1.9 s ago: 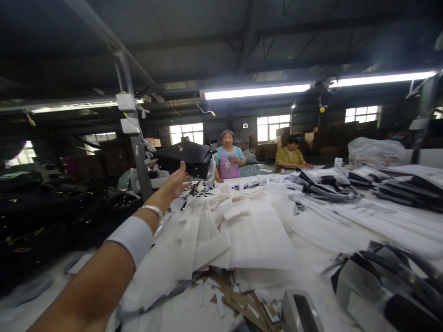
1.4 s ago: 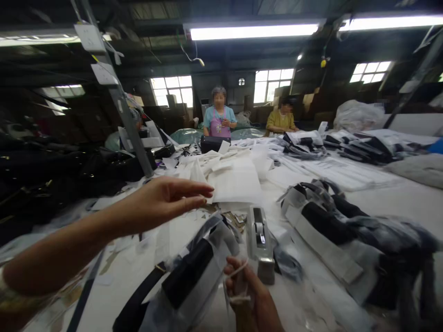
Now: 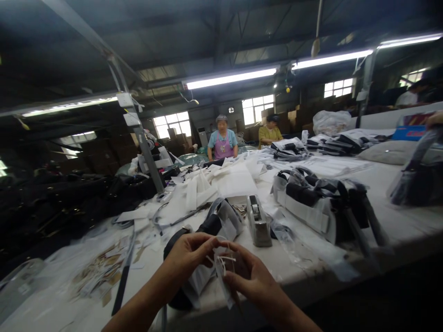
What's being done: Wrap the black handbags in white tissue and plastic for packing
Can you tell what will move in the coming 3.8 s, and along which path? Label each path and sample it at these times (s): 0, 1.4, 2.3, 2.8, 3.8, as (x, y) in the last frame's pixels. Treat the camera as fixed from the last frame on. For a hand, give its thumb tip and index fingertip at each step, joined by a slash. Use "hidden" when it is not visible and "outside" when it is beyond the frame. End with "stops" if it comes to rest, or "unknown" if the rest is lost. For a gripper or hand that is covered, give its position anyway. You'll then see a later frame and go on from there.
hang tags on a string: (226, 275) (249, 299) (242, 289) (224, 293) hidden
left hand: (222, 240)/(223, 247) (236, 282)/(238, 284) (224, 254)/(220, 258) (216, 240)/(215, 238) (228, 280)/(230, 283)
right hand: (225, 273)/(221, 244) (259, 263)/(233, 264) (253, 281)/(244, 279) (235, 288)/(230, 294) (211, 316)/(209, 266)

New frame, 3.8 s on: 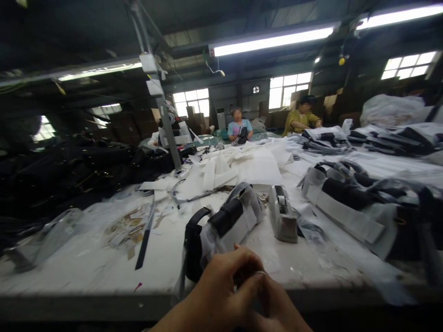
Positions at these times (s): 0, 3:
left hand: (264, 280)/(265, 283) (183, 217)/(178, 201)
right hand: (239, 311)/(234, 254) (195, 207)/(196, 194)

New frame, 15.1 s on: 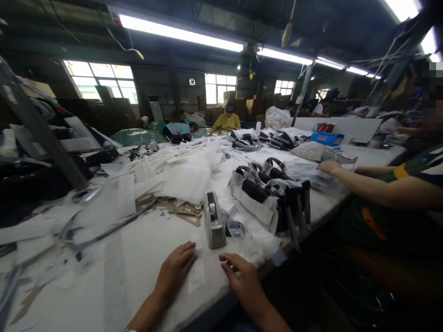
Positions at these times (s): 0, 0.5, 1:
clear plastic piece: (197, 272) (189, 281) (179, 280)
left hand: (195, 257)/(198, 251) (190, 271)/(191, 265) (139, 272)/(147, 262)
right hand: (220, 267)/(215, 262) (195, 280)/(197, 266) (202, 268)/(206, 255)

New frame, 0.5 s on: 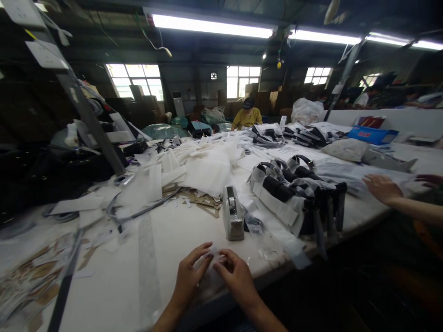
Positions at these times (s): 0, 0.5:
clear plastic piece: (212, 265) (202, 262)
left hand: (210, 256)/(211, 252) (166, 250)/(172, 242)
right hand: (215, 266)/(216, 254) (222, 256)/(224, 246)

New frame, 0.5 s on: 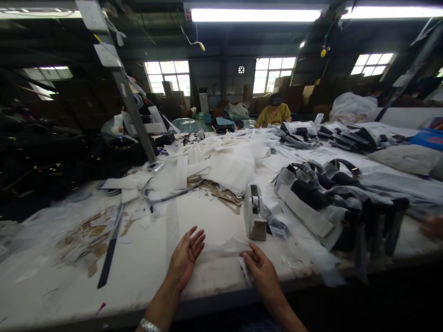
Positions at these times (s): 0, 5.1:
left hand: (191, 234)/(196, 229) (72, 171)/(69, 174)

